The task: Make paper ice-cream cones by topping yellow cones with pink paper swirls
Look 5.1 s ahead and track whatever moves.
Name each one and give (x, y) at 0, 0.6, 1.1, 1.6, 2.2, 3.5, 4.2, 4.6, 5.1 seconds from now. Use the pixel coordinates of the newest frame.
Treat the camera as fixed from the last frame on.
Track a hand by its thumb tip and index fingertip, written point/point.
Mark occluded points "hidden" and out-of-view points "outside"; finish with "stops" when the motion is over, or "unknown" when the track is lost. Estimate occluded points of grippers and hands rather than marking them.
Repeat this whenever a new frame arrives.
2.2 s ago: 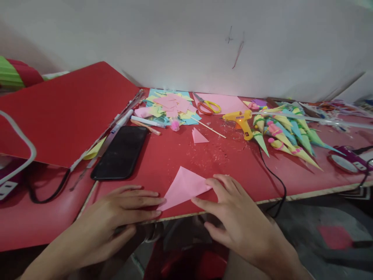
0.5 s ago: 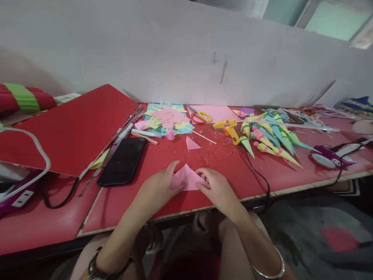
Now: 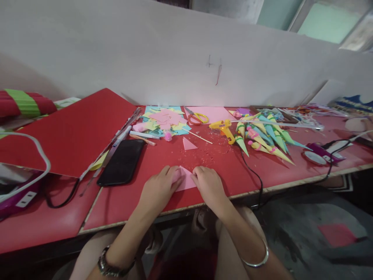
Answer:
pink square of paper: (185, 180) (187, 176) (188, 177) (187, 175) (187, 170) (186, 164) (174, 171) (182, 175) (186, 171)
left hand: (180, 177)/(178, 174) (181, 181)/(181, 166) (177, 180)/(181, 166) (183, 183)/(183, 166) (182, 179)/(190, 173) (148, 161)/(153, 164) (175, 173)/(180, 159) (165, 170)/(181, 171) (177, 178)/(160, 144)
right hand: (193, 175)/(195, 178) (188, 179)/(193, 175) (208, 180)/(210, 170) (195, 182)/(189, 173) (195, 170)/(189, 163) (203, 160)/(202, 166) (178, 185)/(185, 160) (199, 166)/(197, 155) (197, 168)/(195, 167)

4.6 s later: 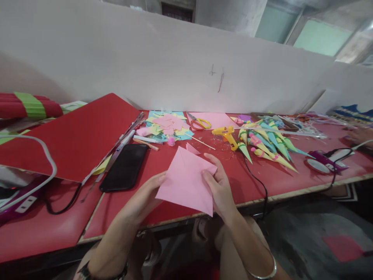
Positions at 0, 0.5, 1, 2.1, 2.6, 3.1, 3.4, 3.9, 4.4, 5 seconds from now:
pink square of paper: (188, 181) (191, 178) (176, 180) (189, 168) (191, 173) (187, 181) (181, 178) (185, 179) (184, 179) (179, 179)
left hand: (171, 176)/(187, 177) (183, 184)/(166, 149) unknown
right hand: (204, 172)/(202, 161) (202, 174)/(200, 173) (187, 195)/(184, 185) (192, 177)/(189, 183) (189, 182)/(185, 185) (186, 187)/(181, 184) (191, 182)/(189, 176) (195, 175)/(190, 180) (199, 172)/(192, 176) (191, 178)/(192, 191)

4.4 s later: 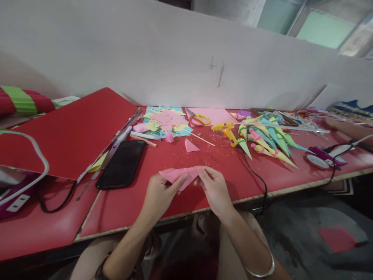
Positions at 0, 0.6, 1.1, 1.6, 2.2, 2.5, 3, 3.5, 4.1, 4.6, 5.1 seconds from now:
pink square of paper: (182, 176) (177, 176) (176, 178) (183, 171) (184, 178) (189, 183) (189, 180) (189, 181) (189, 175) (186, 181) (187, 175)
left hand: (186, 175)/(186, 185) (178, 171)/(175, 186) (179, 173)/(175, 184) (179, 173)/(171, 188) (177, 175)/(167, 193) (181, 180)/(177, 199) (184, 179)/(178, 199) (182, 182)/(173, 206) (189, 184)/(186, 204) (189, 181)/(188, 192) (188, 179)/(189, 183)
right hand: (198, 168)/(191, 173) (189, 175)/(190, 188) (187, 181)/(189, 194) (192, 177)/(189, 175) (192, 188)/(182, 181) (190, 180)/(190, 184) (194, 177)/(193, 172) (191, 187)/(184, 189) (190, 180)/(195, 173) (186, 188)/(190, 186) (187, 181)/(187, 197)

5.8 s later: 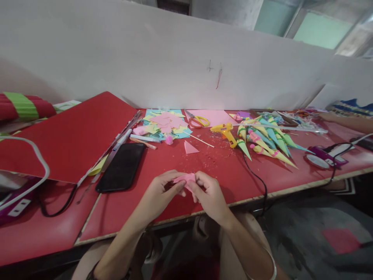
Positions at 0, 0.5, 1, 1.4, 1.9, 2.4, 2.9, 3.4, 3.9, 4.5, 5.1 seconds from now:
pink square of paper: (186, 180) (189, 183) (188, 188) (189, 171) (190, 174) (184, 177) (186, 188) (194, 182) (196, 183) (195, 188) (181, 169)
left hand: (186, 183)/(191, 185) (186, 177)/(188, 182) (183, 177)/(179, 191) (187, 177)/(183, 193) (183, 175)/(179, 194) (189, 182)/(195, 188) (192, 192)/(186, 202) (197, 190)/(197, 199) (193, 183)/(189, 201) (196, 188)/(192, 205) (180, 170)/(181, 183)
right hand: (189, 181)/(194, 193) (194, 177)/(197, 193) (193, 177)/(201, 195) (196, 176)/(193, 192) (191, 179)/(194, 183) (191, 186)/(187, 187) (187, 186)/(182, 184) (203, 171)/(204, 182) (193, 179)/(196, 199) (201, 171)/(203, 196) (207, 142)/(199, 137)

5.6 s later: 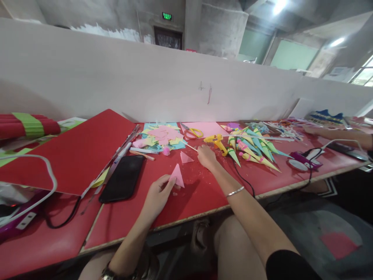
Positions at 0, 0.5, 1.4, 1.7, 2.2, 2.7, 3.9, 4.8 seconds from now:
pink square of paper: (177, 177) (167, 170) (170, 174) (171, 174) (173, 176) (175, 180) stops
thin wooden stick: (195, 149) (171, 170) (189, 177) (194, 176) (194, 179) (197, 182) (197, 184) (199, 185)
left hand: (178, 178)/(179, 186) (166, 173)/(166, 185) (171, 178)/(173, 187) (172, 178)/(174, 188) (174, 180)/(177, 189) (177, 184)/(176, 195) (174, 182)/(173, 196) (175, 181)/(177, 196)
right hand: (198, 153)/(197, 151) (190, 175)/(183, 177) (183, 182)/(179, 176) (180, 181)/(181, 183) (184, 181)/(184, 187) (182, 186)/(182, 186) (183, 187)/(184, 191) (182, 187)/(184, 191)

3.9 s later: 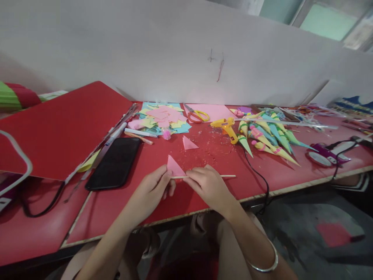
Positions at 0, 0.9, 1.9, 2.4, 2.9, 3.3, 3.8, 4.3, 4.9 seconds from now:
pink square of paper: (174, 168) (174, 170) (179, 170) (177, 168) (178, 170) (177, 173) (177, 178) (177, 184) (170, 173)
thin wooden stick: (201, 177) (203, 178) (204, 179) (201, 177) (204, 178) (207, 177) (205, 180) (208, 181) (208, 175)
left hand: (172, 173)/(170, 189) (174, 172)/(175, 189) (180, 181)/(179, 171) (180, 177)/(178, 183) (177, 179)/(179, 174) (180, 177)/(181, 171) (182, 181)/(179, 191) (184, 190)/(182, 192) (177, 176)/(172, 200)
right hand: (183, 178)/(184, 181) (182, 179)/(185, 182) (188, 180)/(192, 190) (183, 180)/(187, 185) (183, 180)/(190, 189) (184, 180)/(189, 187) (184, 184)/(183, 187) (187, 188)/(188, 198) (184, 179)/(183, 178)

